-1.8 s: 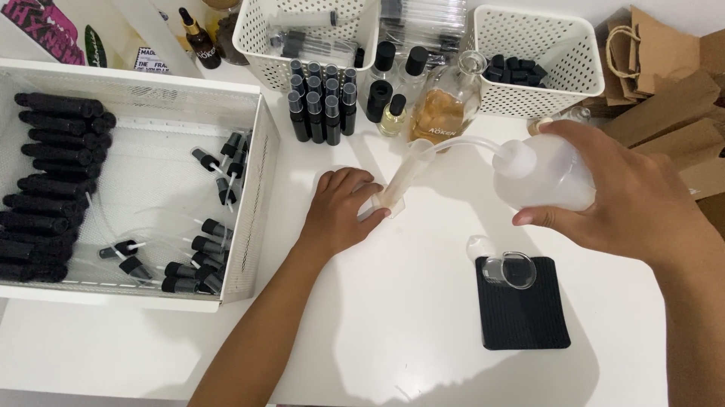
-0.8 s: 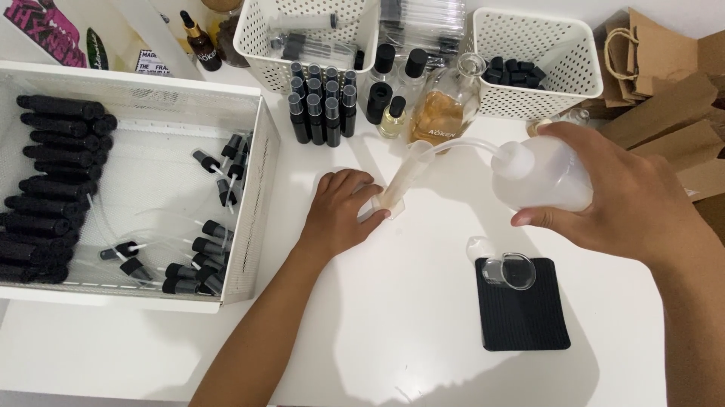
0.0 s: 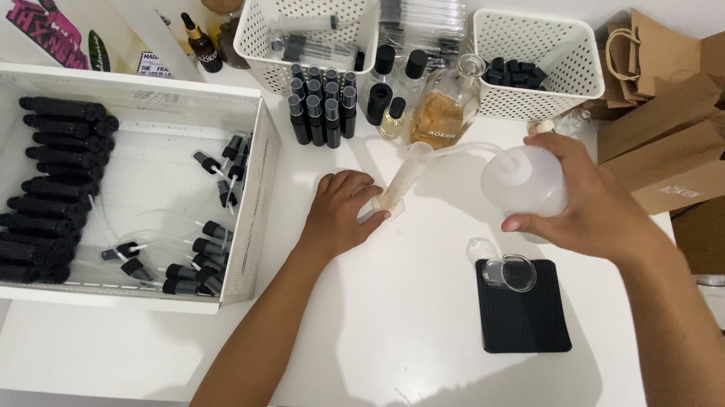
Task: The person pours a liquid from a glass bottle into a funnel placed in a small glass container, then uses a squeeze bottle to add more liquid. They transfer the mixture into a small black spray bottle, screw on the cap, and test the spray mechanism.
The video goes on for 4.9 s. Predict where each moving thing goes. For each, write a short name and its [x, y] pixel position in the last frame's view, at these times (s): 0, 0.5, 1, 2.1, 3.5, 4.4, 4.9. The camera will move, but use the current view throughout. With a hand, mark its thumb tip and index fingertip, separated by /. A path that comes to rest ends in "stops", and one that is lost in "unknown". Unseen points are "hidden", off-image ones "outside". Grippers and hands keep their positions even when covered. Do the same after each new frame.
translucent plastic squeeze bottle: [526, 185] [521, 163] [525, 141] stops
plastic graduated cylinder: [402, 182] [400, 181] [400, 180] [405, 180] [405, 181] [479, 196] [482, 197]
small glass beaker: [510, 272] [510, 272] [510, 272] [447, 252] [355, 187] [395, 207] [399, 207]
left hand: [386, 214]/[379, 194] [387, 214]/[382, 195] [386, 216]/[383, 197] [367, 218]/[377, 195] [378, 193]/[354, 163] [405, 224]/[392, 188] [407, 225]/[395, 189]
right hand: [508, 229]/[536, 142] [507, 181]/[559, 130] [530, 182]/[614, 122] [432, 271]/[453, 231] [402, 186]/[417, 155] [466, 211]/[459, 181] [463, 210]/[451, 184]

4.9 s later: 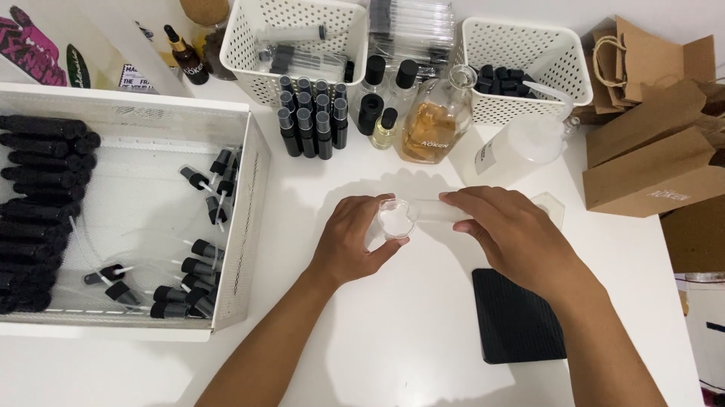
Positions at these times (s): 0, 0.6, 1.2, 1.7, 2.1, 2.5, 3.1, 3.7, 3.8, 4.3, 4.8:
plastic graduated cylinder: [478, 210] [484, 211] [487, 210] [488, 209] [491, 207] [492, 205] [499, 203] [501, 202] stops
right hand: [459, 224]/[446, 197] [459, 225]/[445, 199] [461, 222]/[448, 197] [464, 224]/[451, 195] [464, 222]/[452, 194] [467, 220]/[452, 194] [471, 219]/[457, 190] [474, 215]/[458, 189] stops

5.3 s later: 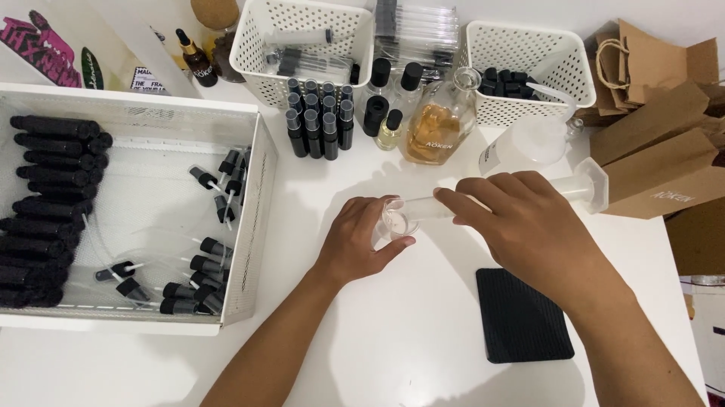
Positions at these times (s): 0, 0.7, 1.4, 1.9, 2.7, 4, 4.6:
plastic graduated cylinder: [494, 199] [496, 202] [496, 205] [471, 202] [466, 170] [404, 150] [404, 150]
small glass beaker: [397, 219] [396, 219] [391, 218] [384, 215] [377, 209] [373, 205] [377, 211]
left hand: [411, 240]/[395, 203] [410, 239]/[395, 202] [409, 237]/[393, 199] [404, 231]/[381, 194] [400, 222]/[373, 191] [396, 214]/[370, 185] [398, 221]/[373, 187]
right hand: [492, 209]/[443, 195] [473, 215]/[441, 198] [464, 223]/[442, 200] [472, 220]/[476, 186] [482, 171]/[490, 150] [436, 165]/[445, 139] [418, 238]/[422, 213]

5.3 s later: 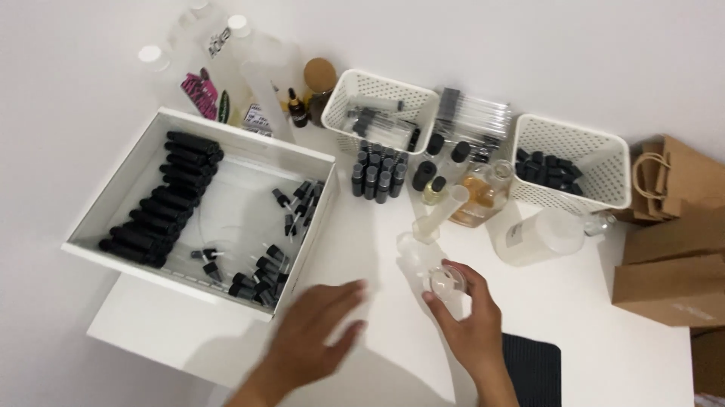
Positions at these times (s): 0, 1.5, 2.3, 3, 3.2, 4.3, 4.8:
small glass beaker: [446, 286] [453, 315] [453, 321] [453, 322] [453, 323] [457, 314] [465, 311]
small black spray bottle: hidden [236, 158] [227, 203] [217, 250] [209, 280] [352, 284] [355, 281]
black spray pump cap with dip tube: [281, 198] [281, 198] [281, 198] [228, 249] [237, 262] hidden hidden
left hand: [361, 324]/[360, 296] [246, 166]/[233, 157] [264, 201]/[281, 174] [220, 260]/[229, 243] [235, 285]/[235, 239] [358, 293]/[356, 265] [368, 286]/[363, 273]
right hand: [428, 296]/[452, 265] [437, 326]/[456, 294] [435, 332]/[454, 300] [436, 334]/[453, 299] [436, 335]/[453, 299] [440, 327]/[459, 293] [447, 325]/[467, 290]

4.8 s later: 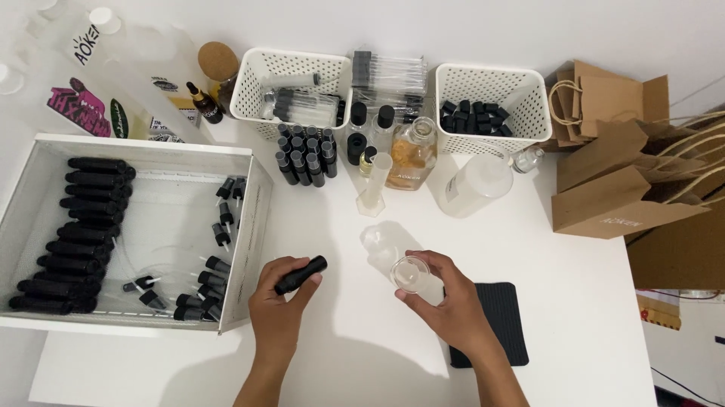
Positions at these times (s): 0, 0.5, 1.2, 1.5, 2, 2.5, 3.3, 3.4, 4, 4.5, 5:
small glass beaker: [415, 277] [421, 273] [421, 276] [421, 276] [413, 268] [409, 265] [403, 270] stops
small black spray bottle: [300, 275] [309, 267] [341, 268] [349, 273] [366, 271] [369, 273] stops
left hand: [316, 277]/[308, 264] [322, 279]/[296, 264] [341, 281]/[339, 256] [348, 285]/[348, 261] [364, 284]/[364, 259] [367, 287]/[367, 262] stops
right hand: [400, 295]/[413, 256] [407, 292]/[421, 252] [409, 297]/[422, 257] [412, 299]/[422, 253] [412, 291]/[422, 252] [406, 282]/[406, 250] [399, 288]/[396, 255] stops

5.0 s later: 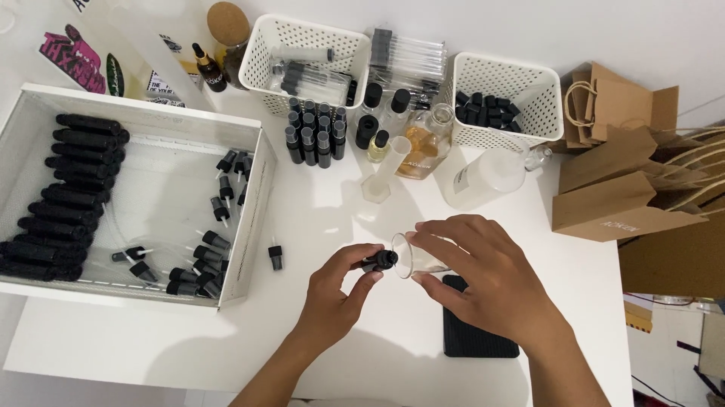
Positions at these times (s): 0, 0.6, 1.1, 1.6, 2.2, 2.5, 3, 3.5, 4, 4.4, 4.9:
small glass beaker: [421, 254] [425, 255] [424, 256] [422, 255] [422, 255] [421, 254] [419, 251] [411, 250] [409, 251] [426, 245] [492, 291]
small black spray bottle: [378, 261] [382, 262] [381, 262] [378, 261] [379, 262] [379, 262] [377, 262] [374, 262] [373, 263] [378, 262] [353, 251]
left hand: [377, 273]/[379, 250] [378, 275]/[381, 251] [377, 274]/[382, 251] [375, 273]/[380, 250] [376, 273]/[380, 250] [375, 273]/[379, 250] [375, 273]/[379, 250] [373, 272]/[378, 249] [371, 271]/[378, 251] [372, 273]/[380, 252] [354, 262]/[351, 239]
right hand: [415, 272]/[411, 238] [419, 274]/[412, 239] [418, 274]/[410, 240] [417, 270]/[405, 240] [417, 269]/[404, 241] [420, 268]/[401, 241] [421, 265]/[396, 242] [441, 255]/[388, 247] [457, 255]/[386, 252] [457, 245]/[407, 243] [482, 306]/[484, 271]

